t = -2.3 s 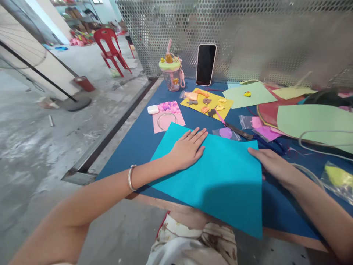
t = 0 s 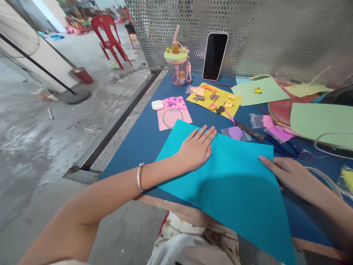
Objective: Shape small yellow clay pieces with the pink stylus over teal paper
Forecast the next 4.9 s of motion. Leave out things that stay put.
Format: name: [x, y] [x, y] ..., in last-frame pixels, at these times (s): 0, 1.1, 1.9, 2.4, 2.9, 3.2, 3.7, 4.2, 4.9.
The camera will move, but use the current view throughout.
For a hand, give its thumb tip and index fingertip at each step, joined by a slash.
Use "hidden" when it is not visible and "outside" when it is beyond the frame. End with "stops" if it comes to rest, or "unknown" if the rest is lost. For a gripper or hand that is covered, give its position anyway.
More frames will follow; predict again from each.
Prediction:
teal paper half: [245, 189] [246, 190] [246, 190] [246, 189] [246, 190] [246, 191] [247, 192] [249, 194] [243, 182]
teal paper half: [182, 176] [182, 176] [182, 177] [182, 176] [182, 177] [182, 177] [182, 177] [182, 177] [176, 147]
right hand: [259, 161]/[276, 181] [260, 162]/[278, 178] [260, 163]/[277, 179] [262, 164]/[276, 181] [264, 163]/[276, 183] [262, 164]/[277, 185] [262, 165]/[279, 186] [266, 166]/[282, 189] [263, 193]/[280, 207]

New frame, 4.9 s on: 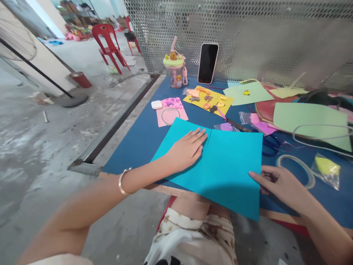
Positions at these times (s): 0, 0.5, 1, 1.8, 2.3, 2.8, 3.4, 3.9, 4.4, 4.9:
teal paper half: [232, 168] [232, 170] [235, 173] [249, 173] [231, 170] [222, 165] stops
teal paper half: [174, 140] [176, 147] [172, 153] [172, 156] [166, 174] [214, 137] [274, 93] [281, 107] [270, 101] hidden
stack of red and light green papers: [302, 121] [302, 121] [302, 121] [302, 121] [302, 121] [300, 121] [307, 119] [324, 119] [325, 120] [306, 117]
left hand: [203, 148]/[207, 137] [199, 164]/[202, 146] [199, 165]/[202, 148] [199, 172]/[203, 153] [169, 200]/[191, 183] [191, 119]/[198, 99] [274, 118]/[294, 113] [282, 135]/[289, 136] [276, 118]/[291, 122] [259, 104]/[261, 103]
right hand: [249, 176]/[263, 188] [252, 180]/[269, 192] [256, 184]/[266, 194] [271, 183]/[282, 192] [252, 178]/[259, 186] [264, 123]/[267, 118] [290, 106]/[284, 106] [311, 102]/[303, 102] [306, 103]/[298, 104] [271, 112]/[267, 111]

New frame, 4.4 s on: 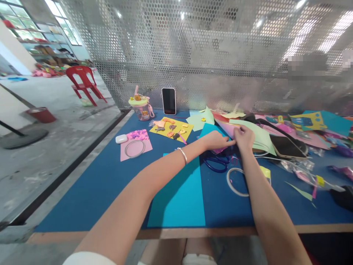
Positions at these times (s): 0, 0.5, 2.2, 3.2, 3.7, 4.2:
teal paper half: [180, 194] [180, 194] [172, 197] [173, 185] stops
teal paper half: [210, 130] hidden [184, 176] stops
bag of yellow clay: [266, 173] [266, 173] [252, 179] [196, 157] [191, 158] [184, 160]
stack of red and light green papers: [256, 137] [244, 137] stops
left hand: [222, 141]/[233, 142] [207, 132]/[209, 131] outside/[168, 237] [189, 164]/[191, 173] [185, 164]/[185, 162] [180, 164]/[180, 165]
right hand: [237, 128]/[235, 128] [217, 137]/[217, 136] [244, 178]/[252, 165] [200, 150]/[201, 144] [190, 156]/[190, 148] [184, 160]/[190, 152]

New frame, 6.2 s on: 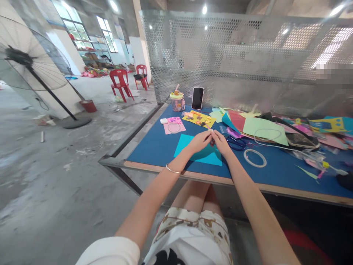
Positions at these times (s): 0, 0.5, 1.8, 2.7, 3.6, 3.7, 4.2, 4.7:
bag of yellow clay: [212, 133] [215, 132] [217, 131] [218, 134] [220, 138] [221, 138] hidden hidden
left hand: [214, 135]/[215, 140] [215, 132]/[217, 137] [209, 132]/[209, 130] [211, 134]/[210, 134] [205, 128]/[206, 126] [205, 128]/[206, 127] [217, 139]/[219, 137] [220, 142]/[224, 137]
right hand: [213, 132]/[212, 139] [218, 130]/[217, 138] [217, 130]/[217, 129] [212, 132]/[212, 134] [215, 139]/[220, 137] [216, 137]/[221, 132] [234, 124]/[220, 118] [237, 125]/[225, 119]

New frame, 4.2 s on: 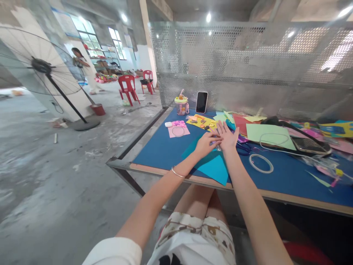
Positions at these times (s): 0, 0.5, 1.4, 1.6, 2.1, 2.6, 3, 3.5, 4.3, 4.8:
left hand: [221, 143]/[223, 141] [224, 146]/[228, 141] [224, 146]/[227, 140] [223, 145]/[227, 141] [223, 146]/[228, 141] [223, 146]/[230, 140] [224, 146]/[231, 137] [222, 143]/[229, 136] [222, 142]/[227, 140] [222, 142]/[227, 139]
right hand: [239, 128]/[224, 122] [242, 129]/[229, 123] [244, 130]/[232, 122] [244, 130]/[233, 121] [245, 129]/[234, 120] [249, 128]/[237, 117] [250, 127]/[237, 116] [252, 127]/[238, 115] stops

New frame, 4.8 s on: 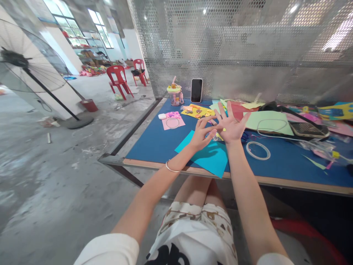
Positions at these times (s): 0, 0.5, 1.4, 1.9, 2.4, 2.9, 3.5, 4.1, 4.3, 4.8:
left hand: [217, 131]/[222, 128] [218, 132]/[223, 128] [218, 135]/[222, 131] [219, 137]/[222, 130] [220, 139]/[226, 131] [220, 138]/[224, 132] [215, 136]/[221, 131] stops
right hand: [250, 111]/[231, 101] [249, 111]/[230, 101] [244, 110]/[225, 102] [247, 112]/[231, 101] [249, 113]/[236, 101] [250, 113]/[236, 101] [254, 114]/[236, 98] stops

